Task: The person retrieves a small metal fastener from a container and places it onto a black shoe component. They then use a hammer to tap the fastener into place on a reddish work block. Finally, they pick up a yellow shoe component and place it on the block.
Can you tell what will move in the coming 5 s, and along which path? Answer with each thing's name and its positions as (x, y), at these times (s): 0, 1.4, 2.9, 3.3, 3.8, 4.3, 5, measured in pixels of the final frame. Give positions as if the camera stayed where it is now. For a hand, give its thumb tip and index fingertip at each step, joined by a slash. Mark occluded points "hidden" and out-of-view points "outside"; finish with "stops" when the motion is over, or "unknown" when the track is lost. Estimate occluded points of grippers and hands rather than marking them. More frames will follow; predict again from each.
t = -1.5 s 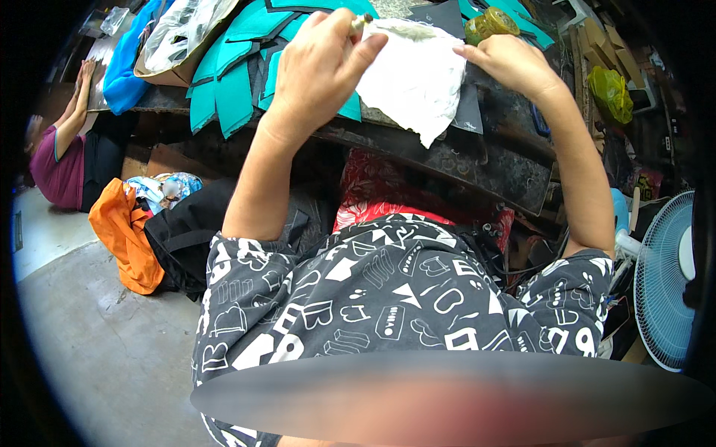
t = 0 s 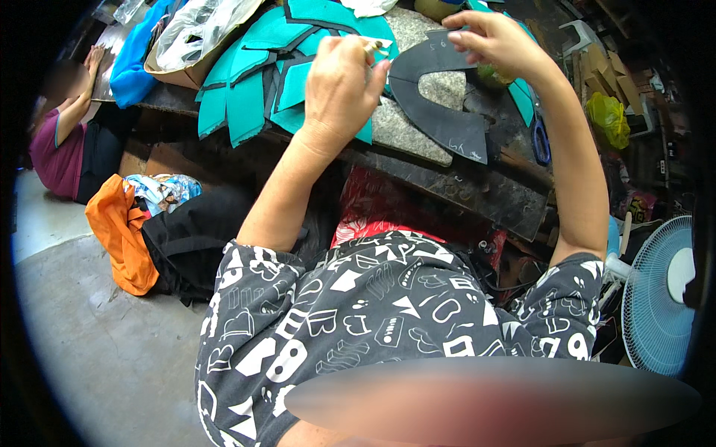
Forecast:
small pale-handled awl: (376, 46) outside hidden hidden hidden hidden hidden
left hand: (384, 67)/(367, 56) outside outside outside outside outside outside/(200, 6)
right hand: (450, 31)/(446, 26) (414, 62)/(401, 50) outside outside outside outside outside

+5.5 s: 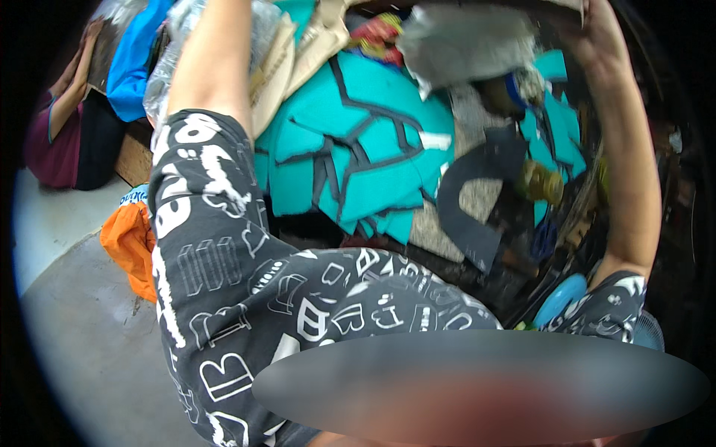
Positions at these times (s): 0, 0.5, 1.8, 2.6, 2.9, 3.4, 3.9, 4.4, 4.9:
small pale-handled awl: hidden hidden (406, 12) outside outside (362, 20) (428, 19) (515, 36) (494, 107)
black U-shaped shoe piece: (451, 190) (451, 190) (446, 44) (474, 39) (417, 19) (481, 61) (548, 135) (575, 171) (455, 131)
reddish work block: (503, 4) hidden (526, 181) (472, 135) (465, 120) (463, 170) stops
wooden-handled hammer: hidden hidden hidden (545, 193) (545, 193) (495, 165) (513, 175) (519, 180) (531, 195)
right hand: outside (668, 173)/(666, 137) (579, 240)/(568, 218) (514, 193)/(494, 187) (498, 165)/(478, 166) (480, 174)/(493, 177) (513, 191)/(527, 180) (520, 199)/(534, 186) (540, 212)/(546, 194)

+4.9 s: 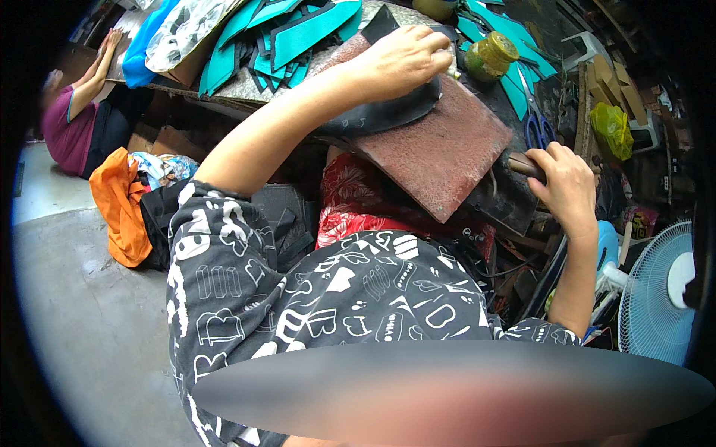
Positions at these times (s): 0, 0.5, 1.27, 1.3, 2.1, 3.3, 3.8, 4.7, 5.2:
small pale-handled awl: (421, 67) (434, 129) (428, 126) (429, 112) outside (368, 20) (373, 28) (354, 27) (350, 26)
black U-shaped shoe piece: (403, 110) (424, 83) (465, 111) (466, 106) (430, 100) (440, 67) (436, 76) (432, 78) (428, 78)
wooden-handled hammer: (524, 165) (549, 185) (545, 96) (546, 91) (471, 94) (530, 70) (479, 93) (472, 93) (471, 91)
left hand: (434, 71)/(439, 61) (407, 128)/(411, 118) (416, 116)/(415, 109) (416, 104)/(413, 97) (398, 15)/(390, 10) (368, 39)/(357, 28) (377, 50)/(362, 39) (371, 29)/(369, 24) (363, 26)/(367, 27)
right hand: (536, 179)/(536, 156) (559, 197)/(564, 181) (536, 128)/(535, 115) (536, 122)/(534, 109) (474, 115)/(478, 94) (533, 99)/(530, 87) (491, 110)/(491, 90) (482, 115)/(485, 90) (479, 114)/(484, 90)

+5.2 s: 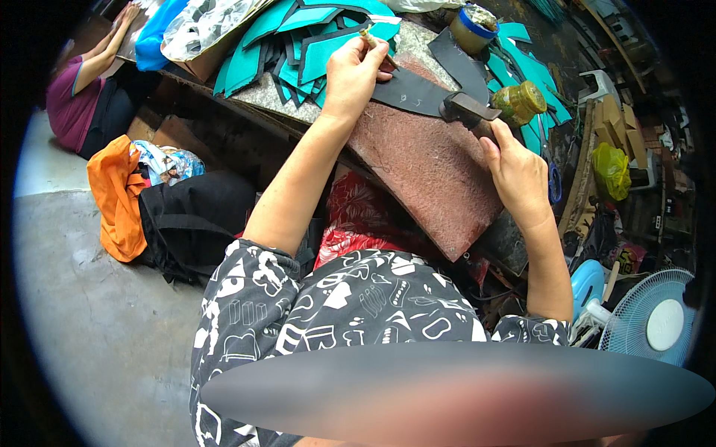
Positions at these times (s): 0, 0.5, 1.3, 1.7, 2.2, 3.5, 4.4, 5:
small pale-handled awl: (373, 44) (372, 43) (357, 35) (341, 34) (371, 39) (394, 40) (393, 42) (401, 48)
wooden-handled hammer: (478, 120) (478, 118) (479, 117) (479, 116) (478, 116) (473, 83) (470, 89) (470, 83)
left hand: (385, 45)/(388, 46) (388, 47)/(387, 49) (372, 40)/(370, 43) (360, 36)/(358, 38) (383, 44)/(384, 48) (402, 49)/(394, 45) (406, 51)/(398, 49) (410, 56)/(400, 51)
right hand: (483, 142)/(490, 120) (482, 141)/(490, 119) (485, 144)/(490, 114) (486, 143)/(491, 114) (485, 143)/(490, 114) (477, 106)/(484, 79) stops

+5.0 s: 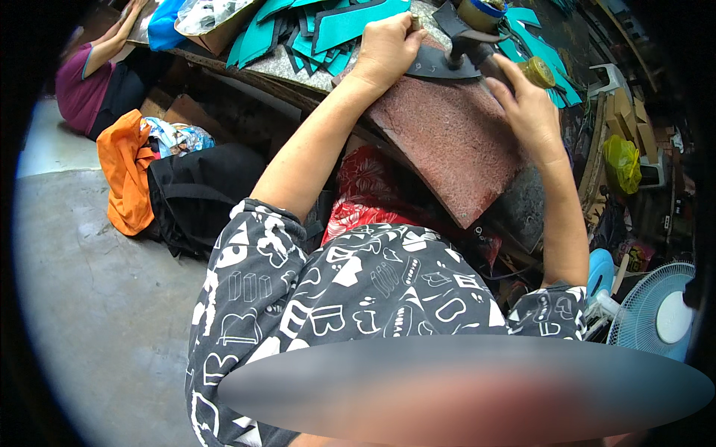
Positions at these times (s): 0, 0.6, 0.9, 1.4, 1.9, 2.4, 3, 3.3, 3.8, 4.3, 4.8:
small pale-handled awl: (415, 23) (411, 20) (434, 25) (371, 13) (390, 12) (417, 7) (392, 13) (406, 14) (410, 16) (397, 13) (439, 21)
black U-shaped shoe piece: (456, 69) (456, 69) (471, 67) (447, 71) (448, 67) (449, 74) (449, 73) (451, 67) (449, 63) (445, 70) (464, 66)
wooden-handled hammer: (483, 58) (482, 57) (587, 31) (486, 72) (494, 68) (484, 69) (485, 68) (487, 54) (483, 43) (478, 59) (578, 16)
left hand: (424, 31)/(415, 26) (424, 29)/(417, 29) (436, 36)/(432, 31) (390, 18)/(389, 23) (401, 27)/(398, 33) (420, 13)/(412, 15) (409, 18)/(404, 24) (421, 23)/(410, 22) (421, 23)/(408, 21) (414, 19)/(409, 25) (438, 31)/(430, 27)
right hand: (488, 78)/(496, 54) (491, 78)/(498, 57) (569, 45)/(577, 9) (486, 95)/(497, 71) (499, 91)/(505, 69) (486, 91)/(495, 68) (485, 90)/(493, 69) (496, 73)/(502, 48) (485, 67)/(493, 45) (483, 83)/(491, 62) (527, 32)/(527, 15)

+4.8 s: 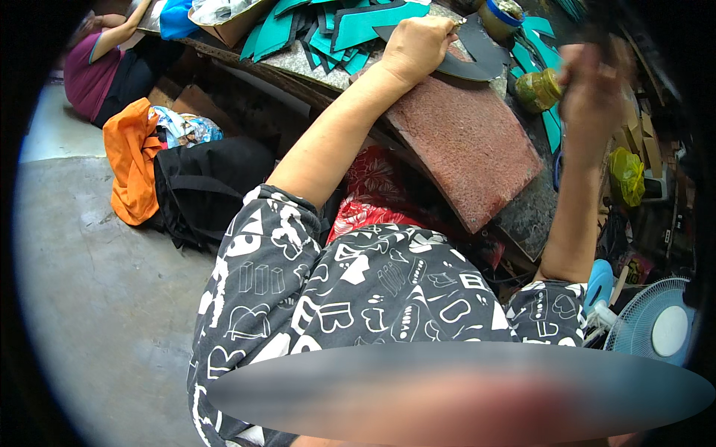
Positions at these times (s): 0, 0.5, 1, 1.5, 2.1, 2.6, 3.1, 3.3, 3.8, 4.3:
small pale-handled awl: (456, 25) (419, 13) (449, 23) (419, 11) (428, 17) (458, 28) (441, 21) (426, 14) (436, 20) (457, 26)
black U-shaped shoe piece: (479, 70) (459, 72) (480, 69) (465, 76) (479, 71) (480, 71) (477, 71) (465, 76) (481, 71) (486, 70)
wooden-handled hammer: (595, 31) (492, 63) (594, 24) (496, 69) (579, 34) (524, 63) (526, 49) (502, 73) (561, 48) (641, 111)
left hand: (455, 34)/(447, 30) (433, 20)/(431, 23) (454, 34)/(445, 27) (435, 17)/(435, 24) (442, 26)/(437, 29) (463, 43)/(456, 37) (452, 32)/(438, 28) (442, 23)/(441, 30) (449, 31)/(442, 32) (462, 39)/(452, 35)
right hand: (545, 43)/(545, 26) (492, 84)/(502, 63) (562, 53)/(562, 27) (498, 90)/(507, 67) (574, 71)/(582, 48) (520, 87)/(532, 63) (525, 83)/(535, 57) (502, 96)/(512, 75) (558, 81)/(562, 57) (643, 97)/(626, 77)

